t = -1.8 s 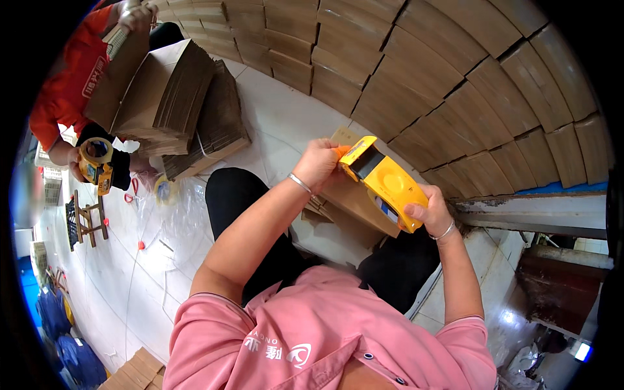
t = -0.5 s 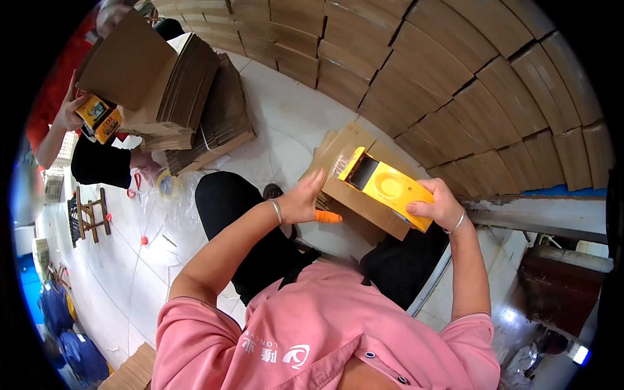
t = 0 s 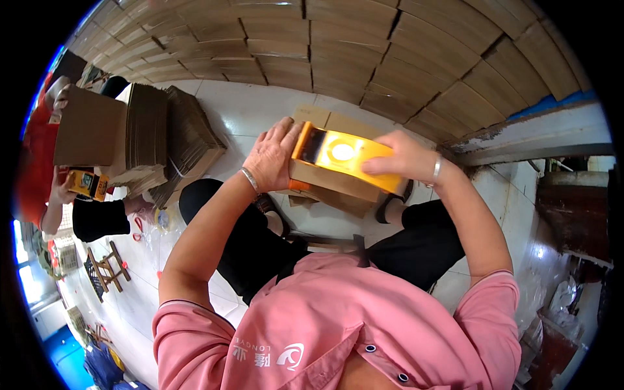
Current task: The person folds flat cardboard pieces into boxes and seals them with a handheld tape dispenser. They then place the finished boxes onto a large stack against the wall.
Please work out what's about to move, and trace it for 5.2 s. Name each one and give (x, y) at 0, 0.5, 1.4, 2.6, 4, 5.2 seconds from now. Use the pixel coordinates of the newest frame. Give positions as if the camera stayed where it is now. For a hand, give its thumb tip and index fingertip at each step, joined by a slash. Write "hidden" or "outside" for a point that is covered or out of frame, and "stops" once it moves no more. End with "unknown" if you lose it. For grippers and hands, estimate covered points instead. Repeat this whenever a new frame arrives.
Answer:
yellow tape dispenser: (346, 156) (409, 187) (385, 148) (360, 106) (352, 149) (354, 129)
brown cardboard box: (336, 198) (336, 198) (336, 198) (336, 198) (334, 157) (325, 171)
left hand: (306, 179)/(302, 123) (301, 179)/(301, 122) (329, 199)/(356, 149) unknown
right hand: (365, 171)/(371, 168) (421, 198)/(422, 196) (380, 172)/(384, 168) (359, 125)/(375, 124) (352, 157)/(355, 159) (336, 161)/(362, 150)

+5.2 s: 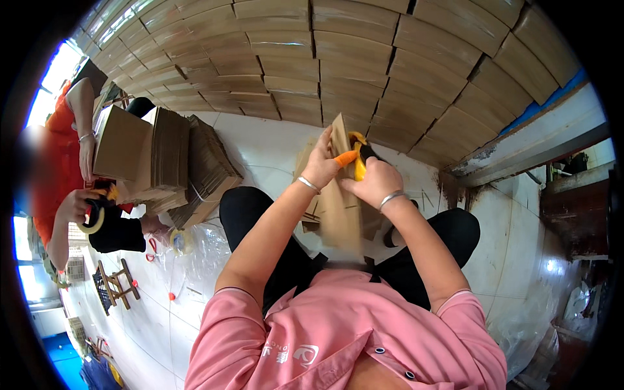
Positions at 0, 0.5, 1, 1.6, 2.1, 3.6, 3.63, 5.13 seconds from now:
yellow tape dispenser: (362, 156) (344, 173) (343, 151) (371, 116) (407, 122) (412, 145) (410, 138) (354, 147)
brown cardboard box: (338, 190) (321, 192) (310, 192) (347, 179) (349, 171) (351, 168) (350, 168) (330, 182)
left hand: (356, 153)/(336, 126) (324, 159)/(317, 136) (290, 159)/(281, 124) (328, 156)/(307, 139) (303, 153)/(297, 156) (327, 143)/(323, 139) (328, 142)/(323, 136) (286, 143)/(290, 143)
right hand: (347, 183)/(369, 174) (330, 182)/(345, 181) (342, 183)/(357, 172) (372, 145)/(381, 133) (398, 134)/(405, 136) (422, 149)/(417, 153) (424, 145)/(416, 149) (374, 151)/(373, 153)

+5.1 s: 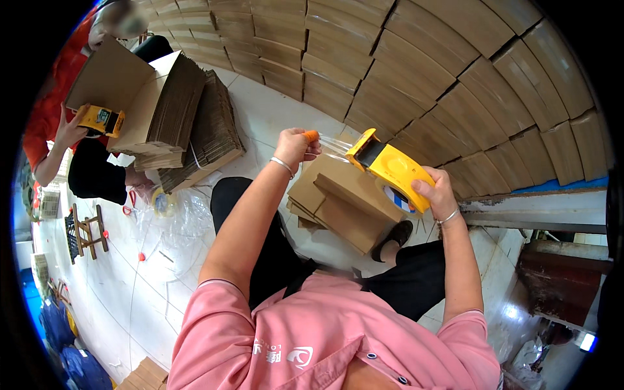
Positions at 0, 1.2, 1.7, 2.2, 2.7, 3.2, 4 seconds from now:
yellow tape dispenser: (392, 170) (380, 168) (386, 170) (443, 208) (408, 219) (410, 184) (433, 174)
brown cardboard box: (356, 198) (356, 200) (362, 203) (388, 186) (389, 187) (382, 192) hidden
left hand: (313, 135)/(317, 137) (333, 162)/(328, 147) (342, 198)/(363, 147) (345, 197)/(359, 139) (340, 196)/(358, 139) (352, 203)/(399, 176) unknown
right hand: (414, 184)/(406, 181) (398, 176)/(397, 177) (402, 183)/(399, 179) (456, 226)/(450, 222) (411, 229)/(421, 225) (398, 202)/(400, 197) (426, 185)/(434, 190)

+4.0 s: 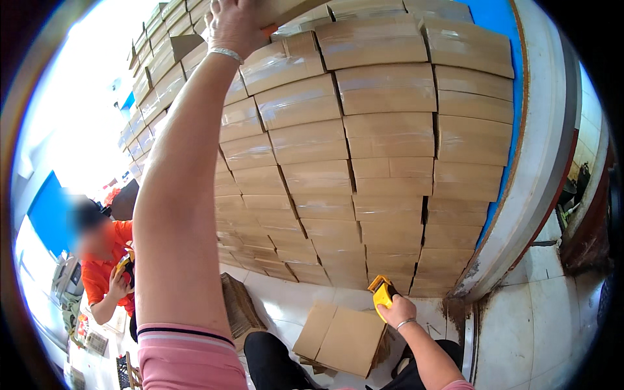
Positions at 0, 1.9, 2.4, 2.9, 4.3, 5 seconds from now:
yellow tape dispenser: (383, 294) (369, 311) (370, 314) (367, 313) (363, 318) (346, 316)
brown cardboard box: (341, 338) (341, 338) (341, 338) (341, 338) (340, 320) (331, 328)
right hand: (378, 306)/(393, 305) (368, 318)/(383, 314) (367, 326)/(383, 323) (363, 321)/(375, 321) (350, 326)/(356, 328) (331, 332)/(343, 329)

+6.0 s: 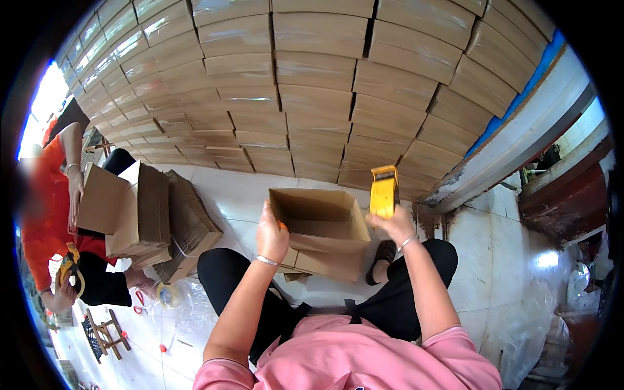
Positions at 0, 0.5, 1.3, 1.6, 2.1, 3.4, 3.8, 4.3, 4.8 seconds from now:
yellow tape dispenser: (384, 193) (376, 202) (355, 183) (325, 202) (321, 216) (320, 222) (320, 222) (378, 227) (384, 233)
brown cardboard box: (319, 224) (322, 226) (327, 228) (320, 230) (307, 234) (323, 244) (309, 242) (320, 230) (323, 227)
left hand: (277, 223)/(270, 197) (306, 229)/(299, 215) (302, 211)/(300, 195) (301, 215)/(300, 195) (282, 201)/(293, 206) (280, 236)/(278, 234) (295, 254)/(280, 211) (301, 250)/(297, 199) (298, 251)/(295, 197)
right hand: (366, 216)/(372, 210) (351, 231)/(376, 223) (376, 197)/(366, 200) (348, 216)/(343, 217) (342, 229)/(342, 224) (339, 230)/(342, 227) (339, 230)/(341, 227) (396, 237)/(399, 236) (387, 241)/(395, 236)

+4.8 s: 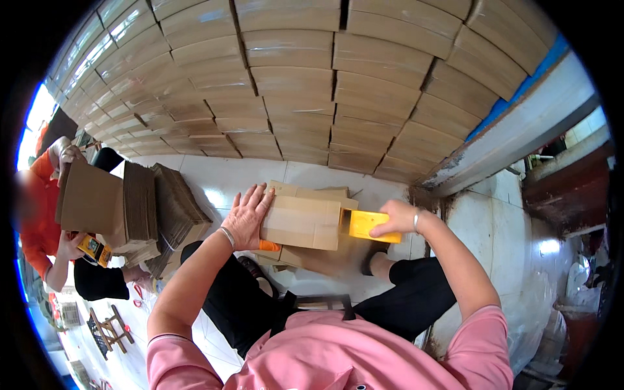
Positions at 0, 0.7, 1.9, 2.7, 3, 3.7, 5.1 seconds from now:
yellow tape dispenser: (371, 225) (359, 207) (380, 155) (352, 162) (327, 197) (308, 218) (338, 199)
brown cardboard box: (310, 258) (310, 258) (310, 258) (310, 258) (310, 258) (302, 228) (302, 216)
left hand: (277, 246)/(271, 189) (324, 254)/(345, 210) unknown
right hand: (373, 235)/(383, 228) (356, 235)/(358, 230) (370, 174)/(384, 175) (352, 177)/(365, 177) (329, 206)/(334, 208) (309, 241)/(312, 236) (325, 236)/(342, 227)

